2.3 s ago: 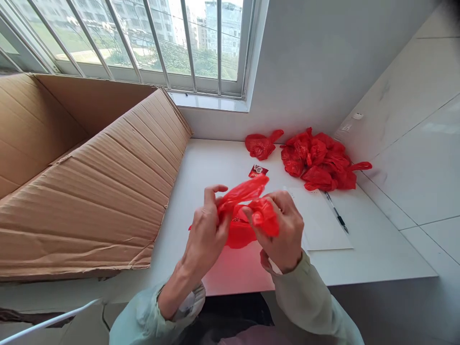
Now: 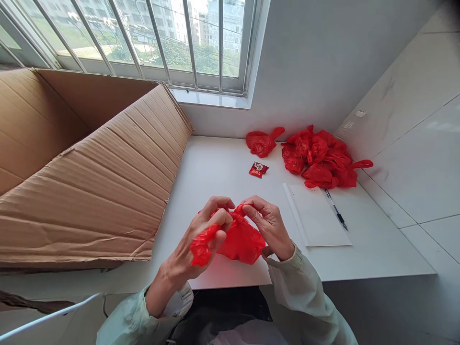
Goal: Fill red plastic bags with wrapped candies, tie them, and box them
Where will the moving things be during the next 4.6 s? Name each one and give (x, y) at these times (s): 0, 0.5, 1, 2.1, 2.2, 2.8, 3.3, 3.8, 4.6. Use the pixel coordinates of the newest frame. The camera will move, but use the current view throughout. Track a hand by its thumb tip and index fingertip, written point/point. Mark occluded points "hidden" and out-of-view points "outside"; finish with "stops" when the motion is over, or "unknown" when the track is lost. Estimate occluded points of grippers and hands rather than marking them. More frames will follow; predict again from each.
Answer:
red plastic bag of candies: (236, 238) (226, 230) (230, 231) (217, 233) (218, 234) stops
left hand: (226, 229)/(228, 236) (169, 238)/(181, 258) (195, 235)/(188, 255) (236, 237)/(234, 250) (232, 231)/(227, 247) (233, 235)/(225, 234) (229, 239)/(232, 245) (225, 233)/(223, 237) (224, 237)/(227, 246)
right hand: (244, 206)/(240, 216) (264, 204)/(264, 215) (266, 193)/(269, 210) (240, 198)/(244, 211) (246, 197)/(250, 210) (237, 220)/(239, 232) (229, 231)/(213, 221) (239, 229)/(244, 238) (230, 223)/(219, 225)

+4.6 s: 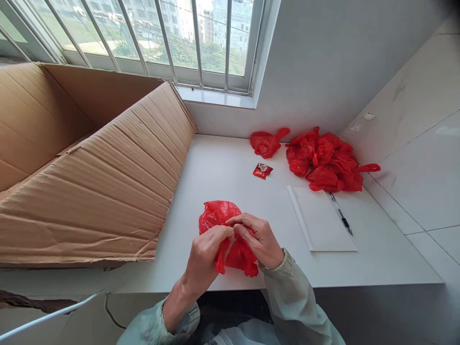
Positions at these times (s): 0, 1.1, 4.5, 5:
red plastic bag of candies: (226, 235) (228, 244) hidden hidden
red plastic bag of candies: (266, 144) (266, 144) (266, 144) (256, 137)
left hand: (229, 239)/(232, 249) (221, 234)/(225, 237) unknown
right hand: (235, 226)/(224, 226) (245, 229)/(239, 234) (263, 154)/(267, 149) (257, 135)/(260, 131)

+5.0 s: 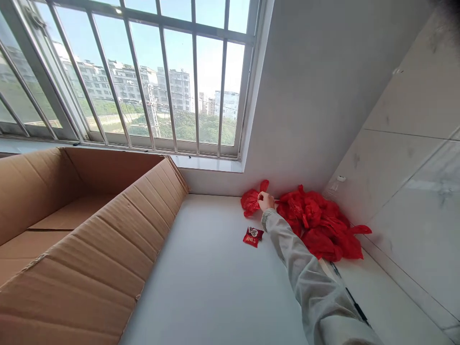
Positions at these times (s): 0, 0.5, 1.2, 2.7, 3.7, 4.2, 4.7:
red plastic bag of candies: (252, 201) (204, 305) outside outside outside outside outside
right hand: (253, 198)/(256, 194) (235, 302)/(241, 324) outside outside outside/(274, 324) outside outside

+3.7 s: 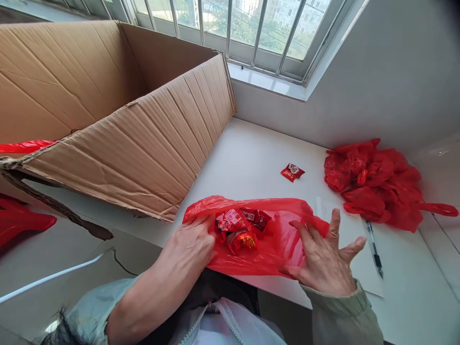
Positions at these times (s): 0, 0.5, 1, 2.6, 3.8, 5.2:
red plastic bag of candies: (252, 237) (260, 229) (259, 232) hidden (248, 232) (253, 225)
small red wrapped candy: (288, 175) (288, 175) (288, 175) (288, 175) (243, 212) hidden
left hand: (202, 258)/(212, 244) (240, 231)/(234, 231) (219, 220)/(230, 219) unknown
right hand: (285, 252)/(290, 222) (272, 242)/(260, 226) (266, 243)/(250, 232) (303, 253)/(287, 245) (261, 238)/(248, 230) (288, 227)/(283, 219)

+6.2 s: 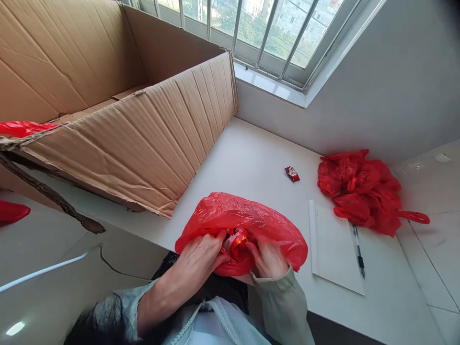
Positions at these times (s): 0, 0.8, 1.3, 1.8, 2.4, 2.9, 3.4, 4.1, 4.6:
red candy packet with gold print: (238, 240) (258, 236) (258, 240) (265, 247) (264, 246) (261, 238) (260, 238) stops
left hand: (226, 256)/(229, 237) (250, 241)/(244, 252) (240, 232)/(244, 236) (259, 240)/(257, 230) (263, 241)/(257, 233) (240, 237)/(240, 218) (219, 220)/(234, 201) (229, 222)/(233, 217) (236, 227)/(236, 220)
right hand: (250, 238)/(246, 233) (268, 244)/(272, 236) (269, 247)/(273, 243) (274, 240)/(270, 235) (262, 228)/(259, 230) (264, 219)/(263, 228) (231, 225)/(227, 211) (253, 221)/(247, 217) (260, 221)/(253, 221)

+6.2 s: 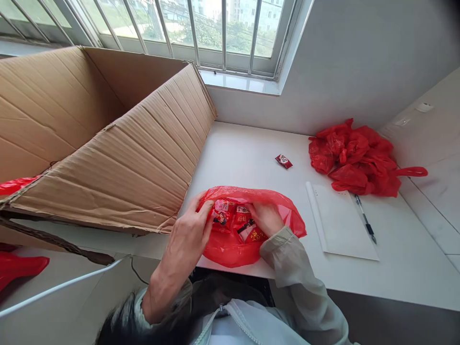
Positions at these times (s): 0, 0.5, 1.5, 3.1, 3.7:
red plastic bag of candies: (243, 224) (244, 224) (256, 225) (263, 225) (257, 218)
left hand: (210, 214)/(219, 200) (215, 215)/(220, 195) (218, 219)/(227, 200) (167, 237)/(173, 177) (229, 206)/(230, 208)
right hand: (246, 206)/(242, 205) (242, 207)/(236, 207) (255, 223)/(249, 213) (376, 218)/(402, 152) (293, 183)/(292, 191)

